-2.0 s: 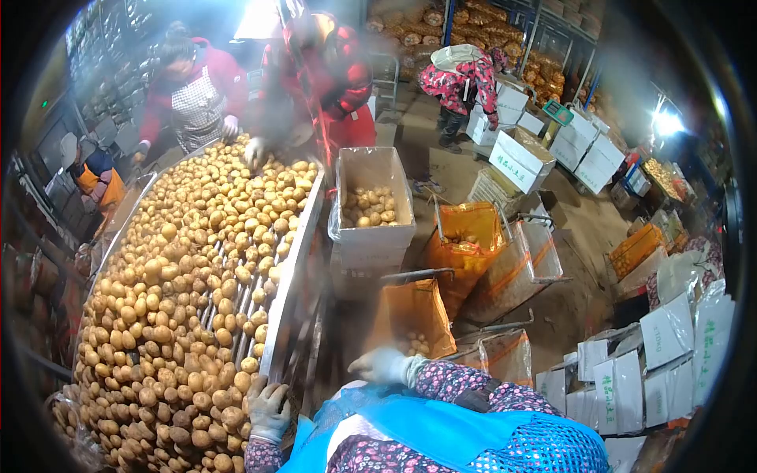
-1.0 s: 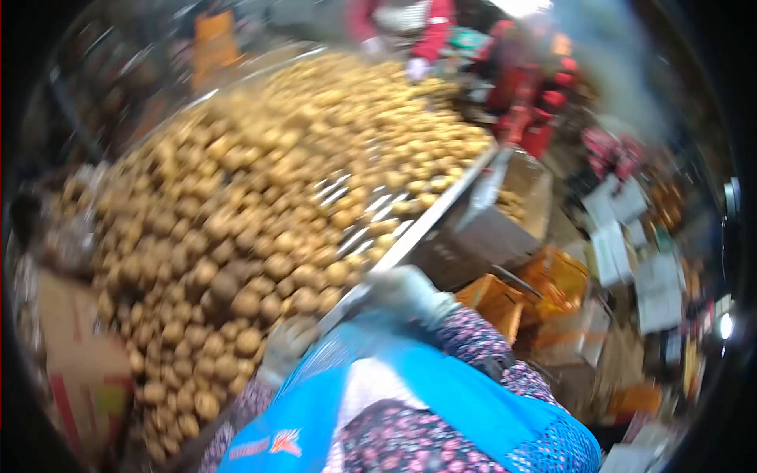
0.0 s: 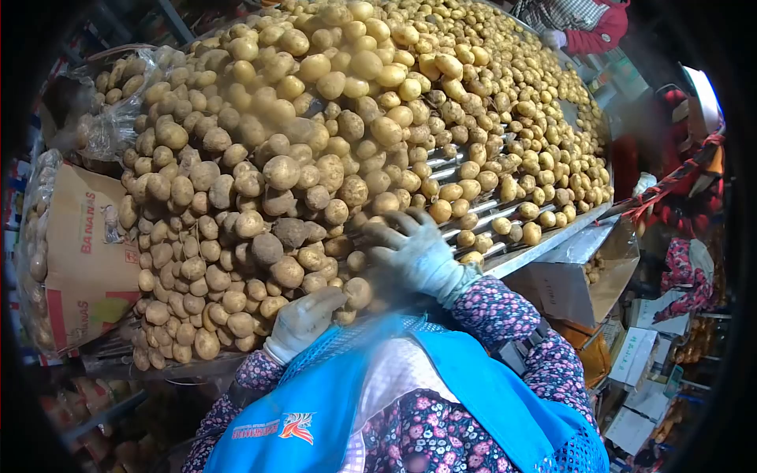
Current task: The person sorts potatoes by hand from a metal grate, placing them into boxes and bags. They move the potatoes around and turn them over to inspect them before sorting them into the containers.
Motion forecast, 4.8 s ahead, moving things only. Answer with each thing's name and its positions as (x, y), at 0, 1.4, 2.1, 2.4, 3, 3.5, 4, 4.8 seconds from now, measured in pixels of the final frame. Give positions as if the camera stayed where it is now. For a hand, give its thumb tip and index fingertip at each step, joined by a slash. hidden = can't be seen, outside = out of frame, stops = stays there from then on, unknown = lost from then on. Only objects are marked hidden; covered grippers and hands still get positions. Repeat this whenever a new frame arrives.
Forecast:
small round yellow potato: hidden (547, 279) (486, 397) (461, 411) (467, 429) (522, 378) hidden hidden
left hand: (331, 308)/(340, 297) (330, 278)/(332, 259) (421, 321)/(454, 308) (409, 314)/(441, 306) (410, 315)/(444, 307) (415, 321)/(435, 304) (371, 297)/(374, 247) (384, 242)/(374, 210)
right hand: (387, 259)/(380, 251) (562, 267)/(543, 252) (508, 400)/(506, 391) (478, 405)/(477, 394) (473, 439)/(483, 431) (540, 418)/(550, 405) (418, 271)/(405, 246) (425, 222)/(419, 211)

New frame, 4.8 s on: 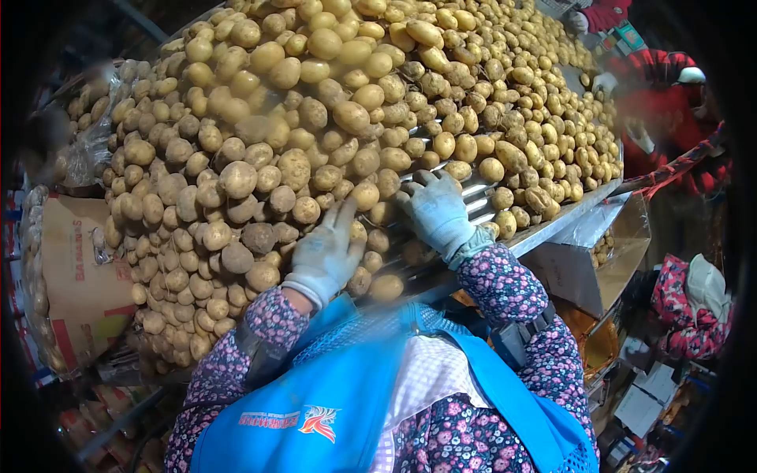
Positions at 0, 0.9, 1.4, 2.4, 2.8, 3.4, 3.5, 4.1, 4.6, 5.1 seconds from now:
handful of small potatoes: hidden hidden hidden (281, 346) (278, 354) (311, 294) (322, 288) (320, 290) (318, 296) (308, 294)
left hand: (359, 240)/(348, 203) (296, 314)/(313, 297) (310, 309)/(325, 283) (267, 329)/(294, 321) (265, 331)/(290, 331) (302, 256)/(333, 251) (297, 243)/(345, 242) (310, 257)/(344, 238) (305, 287)/(341, 258) (302, 276)/(326, 266)
right hand: (407, 211)/(400, 199) (449, 200)/(448, 188) (340, 236)/(339, 213) (312, 310)/(293, 290) (433, 249)/(419, 237) (378, 160)/(389, 145) (359, 228)/(357, 198) (383, 138)/(383, 132) (324, 153)/(304, 131) (477, 144)/(482, 105)

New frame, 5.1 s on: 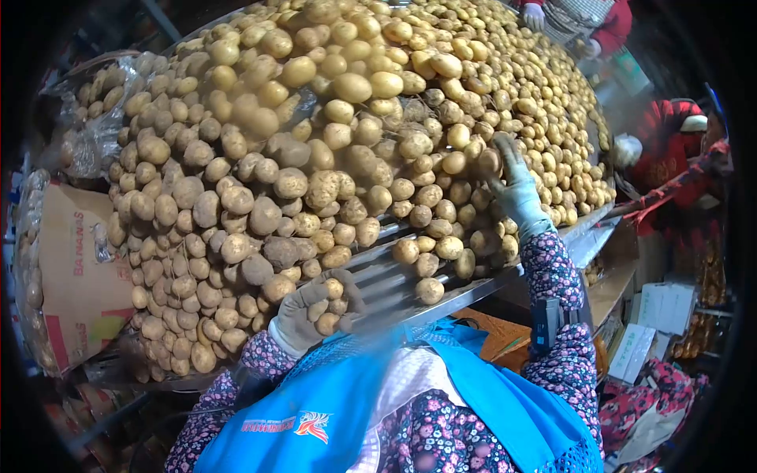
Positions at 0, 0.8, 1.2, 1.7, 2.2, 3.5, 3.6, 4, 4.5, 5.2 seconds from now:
handful of small potatoes: (328, 307) (344, 321) (411, 350) (521, 346) hidden hidden hidden hidden hidden hidden
brownish oval potato: (488, 163) (557, 225) (503, 358) (610, 385) hidden hidden hidden hidden hidden hidden
left hand: (324, 290)/(346, 281) (332, 292)/(358, 290) (424, 324)/(433, 323) (539, 321)/(538, 332) (537, 375)/(555, 369) (490, 318)/(506, 308) (476, 322)/(494, 309) (370, 329)/(355, 288) (447, 285)/(457, 229) (534, 211)/(522, 182)
right hand: (487, 172)/(494, 136) (557, 216)/(556, 208) (515, 355)/(500, 344) (588, 389)/(583, 374) (535, 363)/(538, 353) (560, 382)/(559, 377) (569, 366)/(564, 357) (502, 295)/(507, 271) (488, 263)/(476, 227) (544, 152)/(537, 130)

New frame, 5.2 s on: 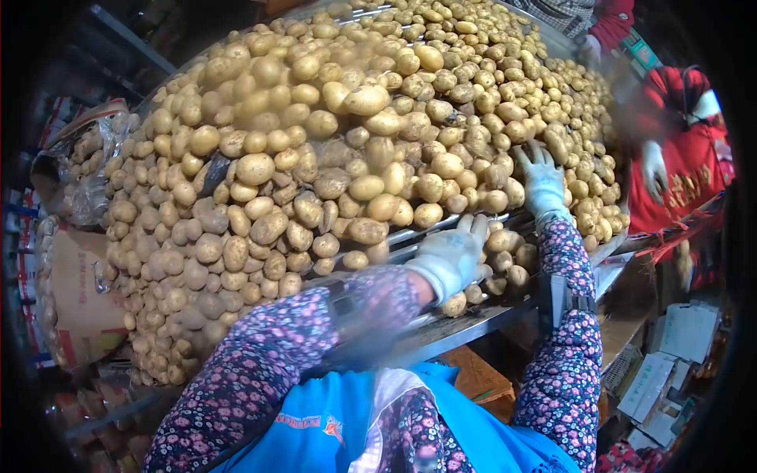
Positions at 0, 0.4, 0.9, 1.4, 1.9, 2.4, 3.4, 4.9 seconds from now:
left hand: (486, 265)/(476, 225) (329, 226)/(329, 212) (366, 359)/(401, 345) (349, 378)/(365, 357) (293, 326)/(286, 284) (274, 321)/(269, 290) outside (435, 457)/(447, 447)
right hand: (527, 175)/(517, 148) (500, 245)/(512, 211) (404, 417)/(391, 384) outside (419, 381)/(432, 355) (439, 472)/(450, 465) outside outside

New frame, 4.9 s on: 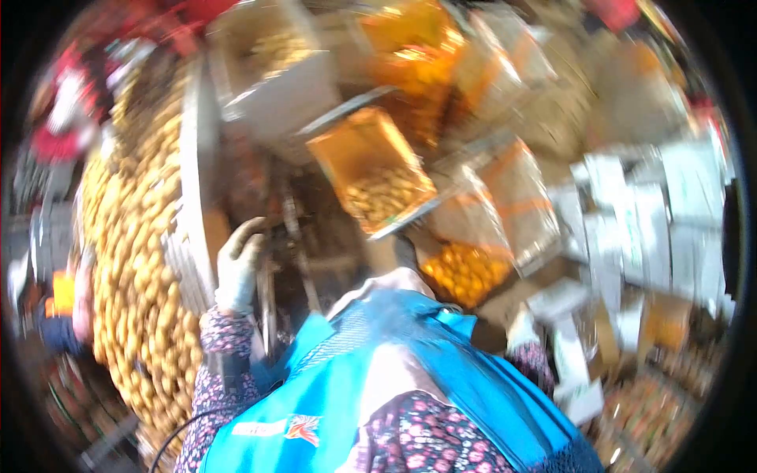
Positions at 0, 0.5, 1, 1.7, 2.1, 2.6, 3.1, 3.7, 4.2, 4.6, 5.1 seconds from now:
smooth oval yellow potato: hidden hidden hidden hidden hidden hidden hidden (160, 325) (161, 350) (164, 339) (168, 324)
handful of large yellow potatoes: hidden hidden hidden hidden hidden hidden hidden hidden (132, 224) (143, 199) (151, 211)
left hand: (260, 238)/(263, 223) (232, 340)/(226, 328) (222, 355)/(220, 343) (200, 338)/(189, 339) (181, 305)/(162, 302) (196, 303)/(177, 291) (155, 335)/(141, 337) (155, 321)/(159, 317) (151, 341)/(151, 335) (168, 311)/(172, 307) (181, 258)/(178, 252)
right hand: (521, 294)/(511, 294) (266, 216)/(264, 207) (199, 318)/(191, 333) (166, 274)/(150, 280) (149, 222)/(135, 227) (145, 247)/(133, 246) (144, 245)/(136, 246) (128, 239)/(127, 234) (127, 222)/(132, 227) (138, 189)/(138, 191) (179, 199)/(180, 190)

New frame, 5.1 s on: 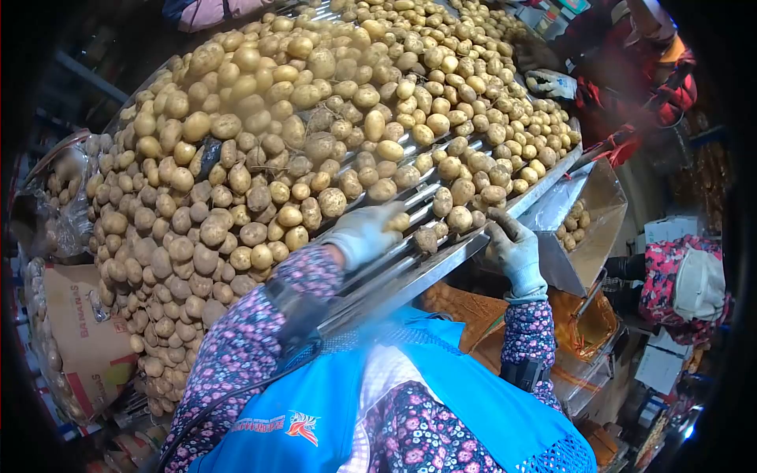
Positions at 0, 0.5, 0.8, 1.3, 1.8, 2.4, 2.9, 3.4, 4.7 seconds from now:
smooth oval yellow potato: (304, 248) (339, 257) (336, 257) hidden hidden hidden hidden hidden hidden
dirt-speckled yellow potato: (396, 221) (351, 217) (349, 218) hidden hidden hidden hidden hidden hidden
handful of large yellow potatoes: (467, 178) (455, 202) (448, 216) (386, 274) (385, 287) (574, 238) hidden hidden hidden
left hand: (399, 227)/(398, 208) (327, 199)/(366, 216) (329, 205)/(354, 216) (355, 243)/(353, 240) (360, 223)/(356, 210) (354, 230)/(352, 213) (277, 263)/(281, 254) (270, 308)/(258, 291) (310, 234)/(301, 203)
right hand: (485, 225)/(487, 212) (423, 214)/(430, 186) (448, 200)/(433, 186) (400, 263)/(365, 238) (389, 282)/(354, 251) (592, 237)/(577, 215) (587, 207)/(586, 202) (333, 295)/(305, 287) (352, 227)/(355, 195)

